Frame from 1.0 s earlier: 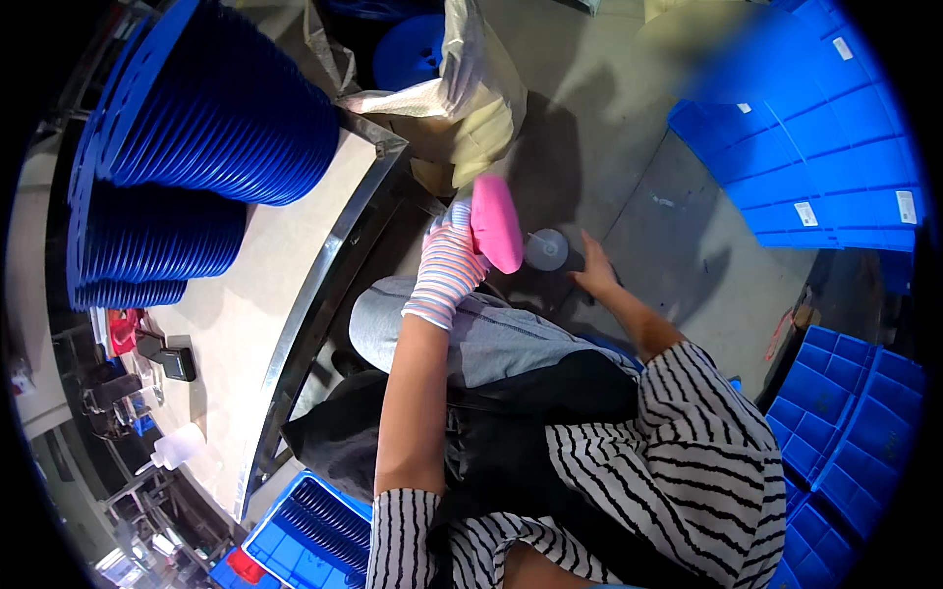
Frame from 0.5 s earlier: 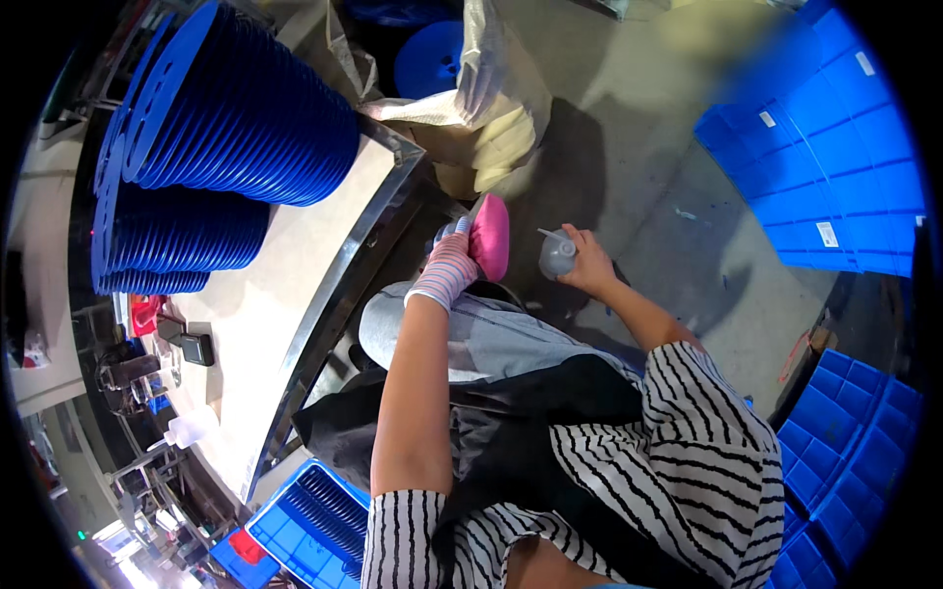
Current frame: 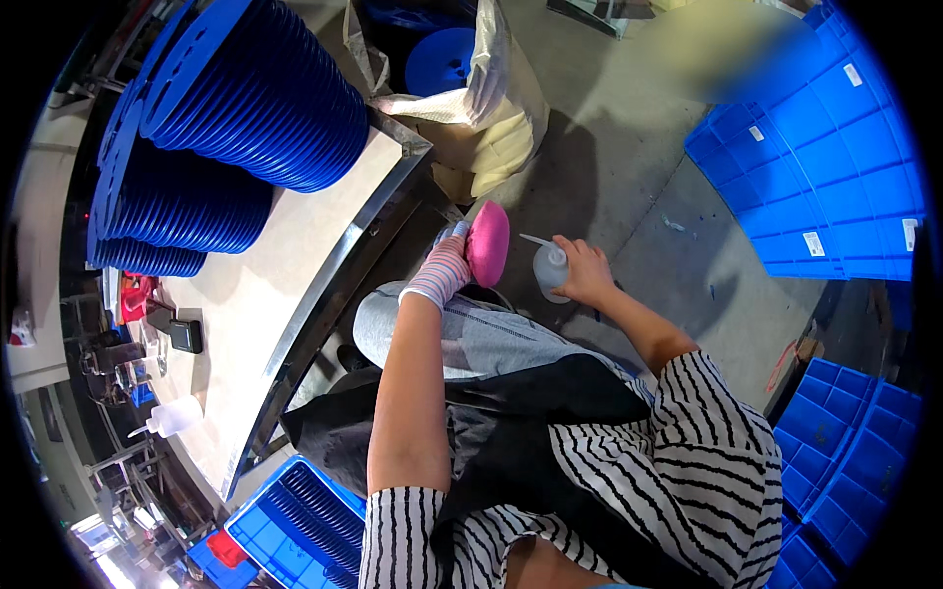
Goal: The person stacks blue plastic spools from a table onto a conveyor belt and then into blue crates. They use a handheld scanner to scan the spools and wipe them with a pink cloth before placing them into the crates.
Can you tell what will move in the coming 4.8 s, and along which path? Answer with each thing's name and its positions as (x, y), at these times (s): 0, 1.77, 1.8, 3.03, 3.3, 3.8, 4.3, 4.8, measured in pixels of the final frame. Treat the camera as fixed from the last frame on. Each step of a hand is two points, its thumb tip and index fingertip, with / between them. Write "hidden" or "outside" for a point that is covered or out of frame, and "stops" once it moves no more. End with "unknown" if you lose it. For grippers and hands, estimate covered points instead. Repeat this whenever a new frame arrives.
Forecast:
pink cloth wiping pad: (488, 243) (497, 221) (499, 220) (432, 122) outside outside (340, 346) (310, 375)
stack of blue spool discs: (228, 81) (228, 81) (228, 81) (228, 81) (228, 81) (223, 78) (312, 404) (349, 428)
left hand: (458, 226)/(467, 230) (483, 250)/(479, 212) (483, 250)/(480, 212) (354, 249)/(265, 217) (189, 171)/(200, 147) (157, 159)/(182, 136) (293, 475)/(275, 431) (353, 478)/(326, 469)
right hand: (555, 290)/(558, 238) (507, 266)/(511, 233) (497, 269)/(499, 235) (399, 57)/(353, 81) outside outside (326, 335)/(305, 314) (309, 403)/(292, 365)

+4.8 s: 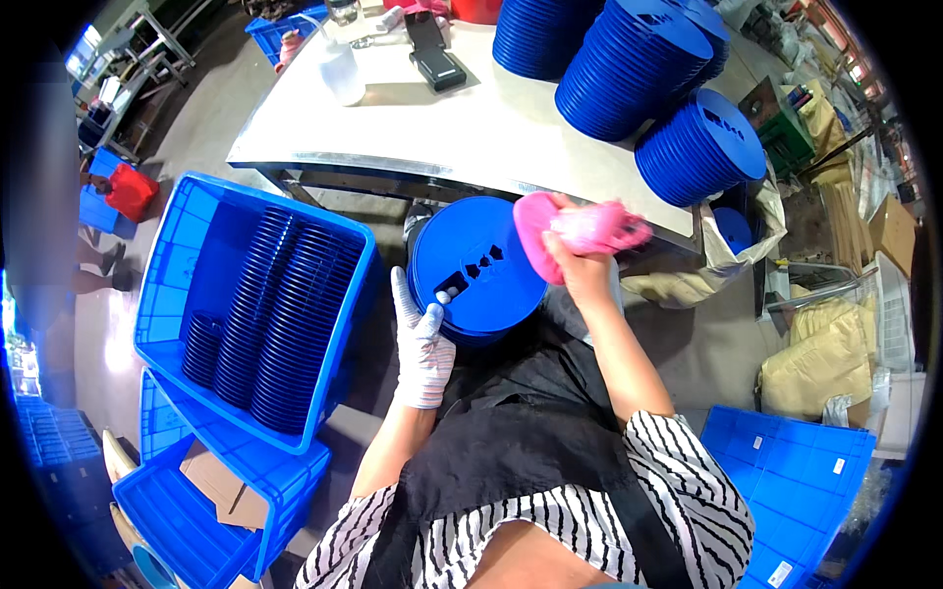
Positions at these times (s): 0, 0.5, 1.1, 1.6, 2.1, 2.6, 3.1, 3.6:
pink cloth wiping pad: (567, 233) (525, 211) (564, 218) (395, 364) (542, 217) (427, 238) (556, 221) (333, 298)
stack of blue spool discs: (476, 277) (478, 281) (473, 269) (496, 257) (468, 265) (479, 272) (463, 266) (476, 260)
blue plastic spool disc: (477, 265) (479, 270) (474, 245) (392, 280) (385, 336) (383, 343) (371, 342) (395, 378)
blue plastic spool disc: hidden hidden hidden (495, 243) (466, 253) (476, 254) (463, 247) (389, 351)
left hand: (440, 306)/(403, 271) (443, 304)/(422, 268) (441, 278)/(419, 246) (390, 306)/(415, 283) (390, 300)/(414, 275) (388, 311)/(411, 285) (386, 306)/(406, 279) (380, 299)/(397, 271)
right hand: (542, 240)/(555, 211) (495, 239)/(505, 215) (560, 207)/(563, 197) (397, 353)/(389, 325) (515, 239)/(526, 220) (439, 255)/(438, 228) (553, 211)/(552, 200) (355, 308)/(345, 273)

